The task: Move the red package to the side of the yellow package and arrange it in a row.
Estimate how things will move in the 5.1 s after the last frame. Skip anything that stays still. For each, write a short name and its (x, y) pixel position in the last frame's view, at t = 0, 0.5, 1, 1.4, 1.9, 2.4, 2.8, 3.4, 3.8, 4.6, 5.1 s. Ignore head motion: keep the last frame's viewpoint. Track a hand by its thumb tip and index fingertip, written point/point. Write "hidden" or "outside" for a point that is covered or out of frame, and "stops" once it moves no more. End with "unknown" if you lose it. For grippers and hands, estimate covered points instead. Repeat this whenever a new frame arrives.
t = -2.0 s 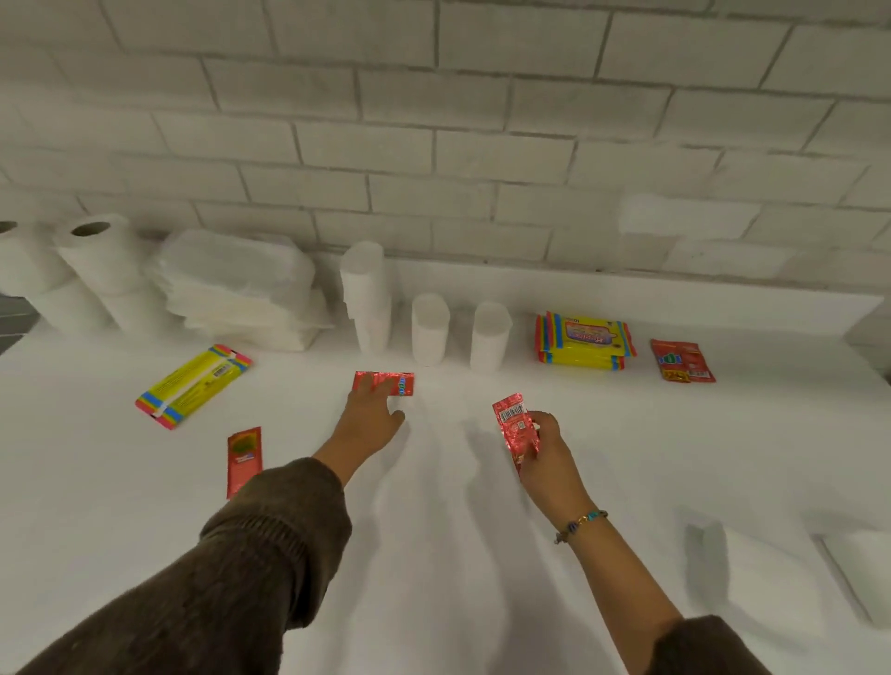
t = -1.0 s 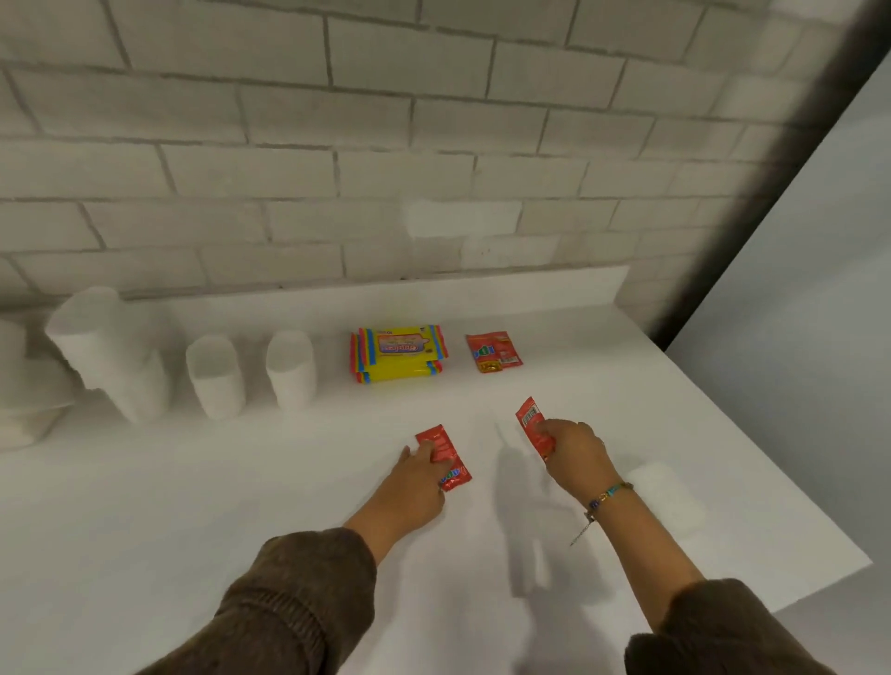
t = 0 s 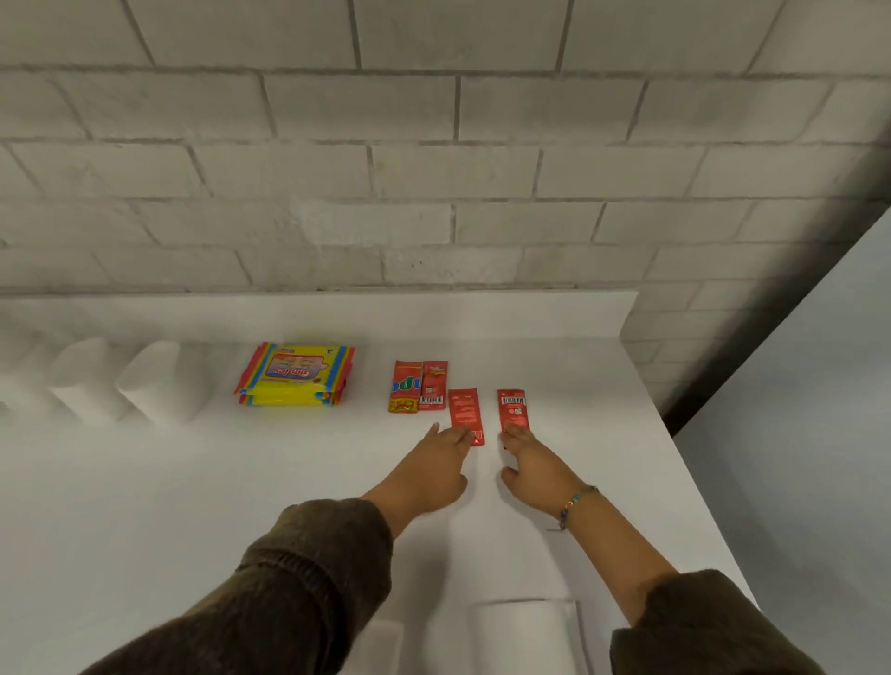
red sachet with barcode: (514, 413) (493, 381) stops
red sachet with blue logo: (465, 415) (461, 382) stops
red sachet with gold patch: outside outside outside outside outside outside (104, 508) (73, 484) outside (20, 505) (370, 494)
flattened white tissue roll: (373, 649) (373, 649) (373, 649) (373, 649) (373, 649) (373, 649) (355, 631) (269, 536) (40, 363) (45, 332) (45, 332)
left hand: (463, 464)/(474, 419) (463, 423)/(469, 386) (327, 445)/(351, 429) outside/(31, 519) outside outside (68, 534)/(101, 507) (46, 505)/(72, 476) outside outside/(21, 493) (347, 514)/(372, 490)
right hand: (507, 464)/(502, 437) (486, 429)/(480, 404) (384, 432)/(376, 405) (99, 531)/(99, 518) outside outside (285, 619)/(342, 572) (223, 531)/(262, 496) (6, 363)/(21, 322) (68, 405)/(109, 361) (433, 498)/(460, 470)

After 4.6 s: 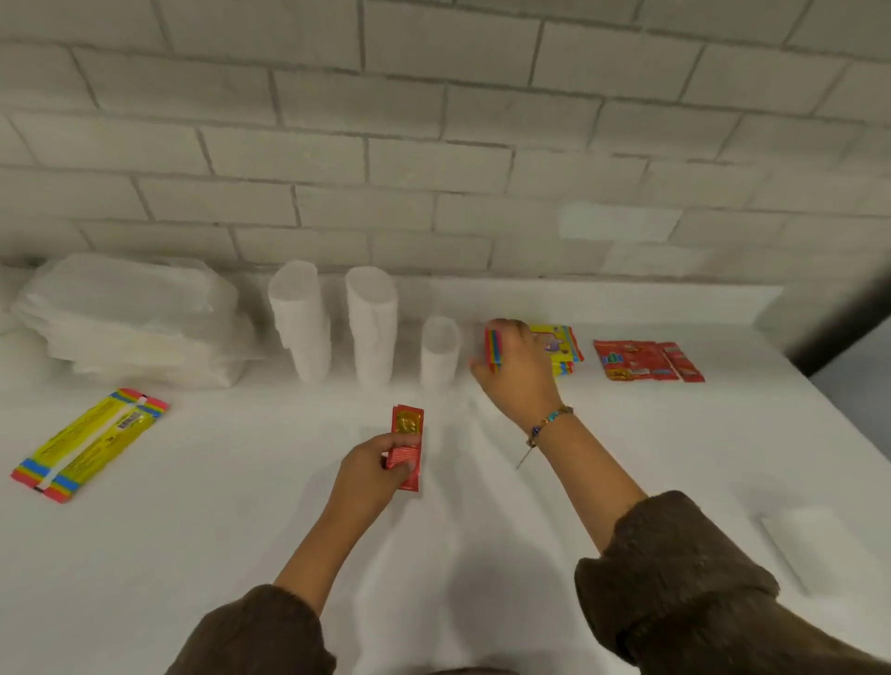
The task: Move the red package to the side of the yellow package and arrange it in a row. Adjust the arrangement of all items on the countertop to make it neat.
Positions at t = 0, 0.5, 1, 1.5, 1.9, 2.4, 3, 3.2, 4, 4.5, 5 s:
red sachet with gold patch: (405, 447) (684, 442) (729, 374) (708, 365) stops
flattened white tissue roll: (819, 550) (819, 550) (819, 550) (819, 550) (819, 550) (793, 551) (539, 471) (489, 384) (450, 304) stops
yellow wipes pack: (91, 443) (91, 443) (91, 443) (91, 443) (91, 443) (91, 443) (91, 443) (91, 443) (91, 443) (91, 443) (127, 434)
left hand: (410, 460)/(416, 435) (681, 454)/(690, 438) (733, 393)/(730, 372) (722, 382)/(701, 360) (750, 397)/(730, 376) (722, 480)/(725, 474) (442, 502)/(456, 490) (380, 478)/(397, 467) (280, 399)/(302, 394) (169, 436)/(189, 427) (109, 470)/(124, 424)
right hand: (472, 362)/(489, 327) (762, 439)/(769, 421) (827, 440)/(820, 424) (823, 442)/(814, 426) (851, 503)/(820, 472) (797, 541)/(815, 508) (544, 484)/(585, 462) (484, 398)/(522, 376) (417, 331)/(465, 291) (255, 458)/(281, 424) (232, 472)/(252, 442)

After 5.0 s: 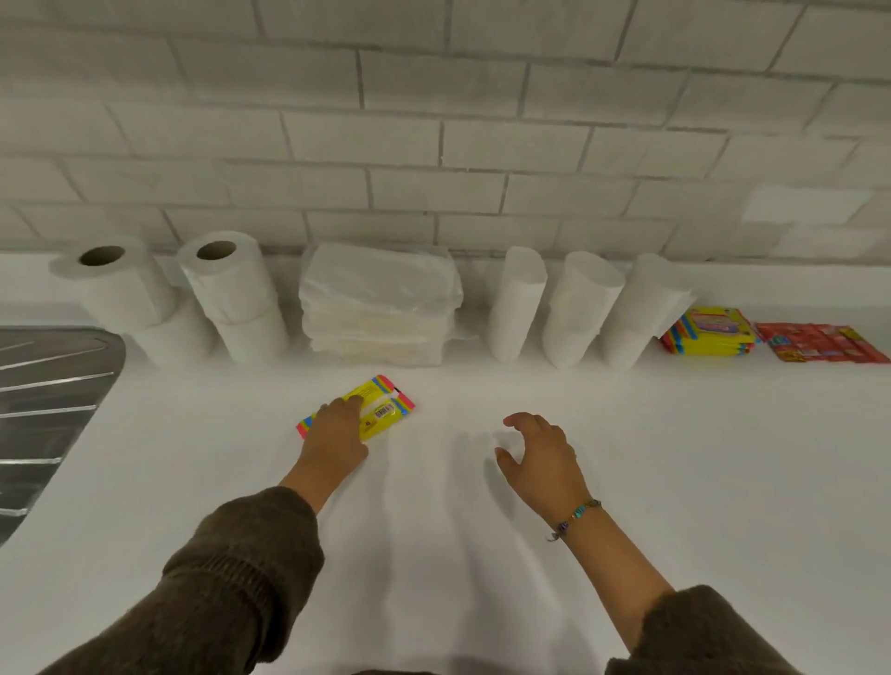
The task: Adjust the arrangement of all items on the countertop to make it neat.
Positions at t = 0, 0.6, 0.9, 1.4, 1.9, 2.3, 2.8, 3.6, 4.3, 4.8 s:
yellow wipes pack: (359, 412) (602, 438) (740, 409) (713, 308) (699, 321) (721, 321) stops
left hand: (358, 444)/(356, 403) (587, 432)/(604, 414) (734, 384)/(719, 369) (718, 285)/(700, 288) (703, 297)/(676, 284) (830, 375)/(828, 372) (762, 484)/(756, 477) (382, 582)/(394, 562) (150, 400)/(127, 377) (106, 308)/(47, 275)
right hand: (499, 444)/(504, 417) (708, 440)/(714, 423) (834, 428)/(830, 412) outside/(881, 359) (879, 364)/(867, 350) (889, 380)/(874, 367) (815, 469)/(796, 454) (483, 522)/(474, 505) (266, 417)/(273, 395) (182, 310)/(263, 283)

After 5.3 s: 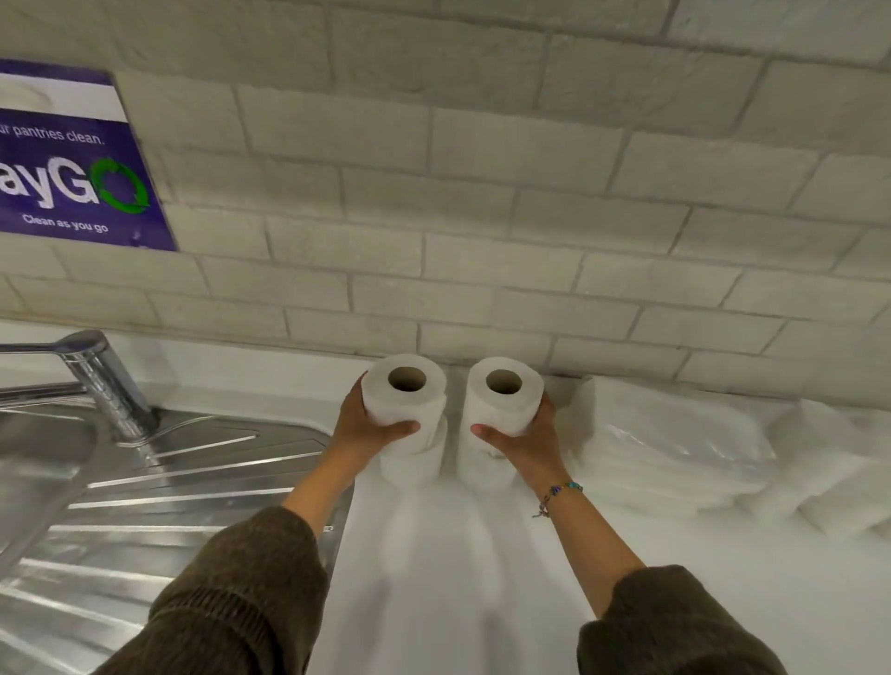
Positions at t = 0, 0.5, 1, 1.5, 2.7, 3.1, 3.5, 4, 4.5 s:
stack of two toilet paper rolls: (408, 419) (416, 418) (420, 415) (422, 412) (388, 421) stops
stack of two toilet paper rolls: (497, 420) (495, 420) (483, 419) (484, 415) (476, 418) stops
stack of plastic-wrapped paper towel packs: (665, 445) (665, 445) (665, 445) (665, 445) (665, 445) (656, 450) (625, 439) (625, 439) (632, 435)
left hand: (425, 426)/(391, 377) (444, 417)/(402, 376) (421, 379)/(401, 373) (422, 379)/(405, 370) (628, 468)/(606, 452) (657, 415)/(593, 387) (617, 389)/(561, 398) (612, 396)/(600, 419) (626, 382)/(575, 411)
right hand: (471, 427)/(516, 382) (470, 425)/(506, 382) (496, 385)/(505, 389) (491, 383)/(500, 379) (813, 504)/(763, 514) (767, 425)/(719, 442) (727, 405)/(675, 418) (720, 403)/(691, 434) (716, 404)/(685, 434)

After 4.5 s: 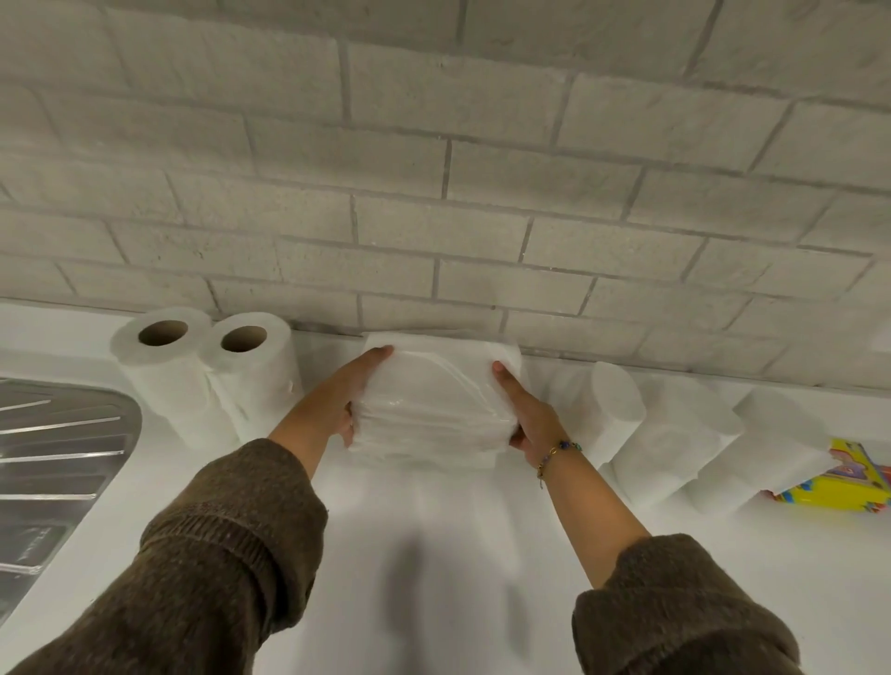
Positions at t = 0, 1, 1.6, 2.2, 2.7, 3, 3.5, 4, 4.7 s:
flattened white tissue roll: (688, 422) (688, 422) (688, 422) (688, 422) (688, 422) (688, 422) (688, 422) (674, 413) (672, 408)
flattened white tissue roll: (780, 436) (780, 436) (780, 436) (780, 436) (780, 436) (780, 436) (749, 418) (740, 416) (728, 413)
flattened white tissue roll: (721, 488) (721, 488) (721, 488) (721, 488) (721, 488) (721, 488) (702, 475) (687, 476) (676, 478)
stack of two flattened white tissue rolls: (606, 413) (606, 413) (606, 413) (606, 413) (606, 413) (606, 413) (609, 426) (624, 430) (626, 427)
stack of plastic-wrapped paper towel packs: (433, 399) (434, 400) (431, 401) (398, 391) stops
left hand: (401, 341)/(376, 374) (396, 344)/(384, 380) (396, 351)/(392, 376) (361, 412)/(366, 429) (580, 448)/(553, 454) (581, 406)/(551, 409) (598, 382)/(593, 391) (621, 387)/(622, 394) (618, 383)/(606, 399)
right hand: (489, 365)/(484, 399) (486, 354)/(510, 381) (490, 370)/(481, 381) (535, 448)/(528, 474) (792, 533)/(763, 534) (846, 450)/(788, 443) (786, 418)/(729, 412) (753, 411)/(696, 412) (758, 425)/(717, 420)

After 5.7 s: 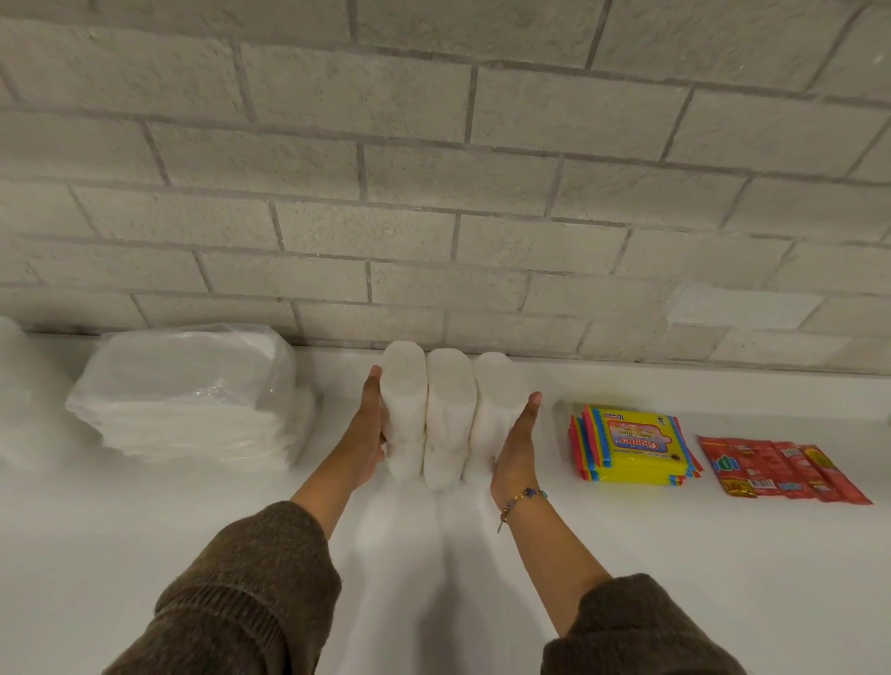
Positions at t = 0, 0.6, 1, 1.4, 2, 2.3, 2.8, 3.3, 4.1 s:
left hand: (375, 365)/(401, 380) (483, 507)/(479, 501) (644, 516)/(602, 481) (632, 494)/(586, 438) (612, 487)/(590, 442) (609, 476)/(591, 447) (608, 472)/(583, 445) (606, 485)/(569, 429) (793, 514)/(747, 488)
right hand: (534, 393)/(510, 396) (686, 483)/(655, 482) (711, 514)/(721, 473) (681, 489)/(698, 431) (664, 493)/(669, 410) (653, 470)/(651, 433) (656, 484)/(661, 434) (684, 494)/(699, 425) (866, 517)/(837, 474)

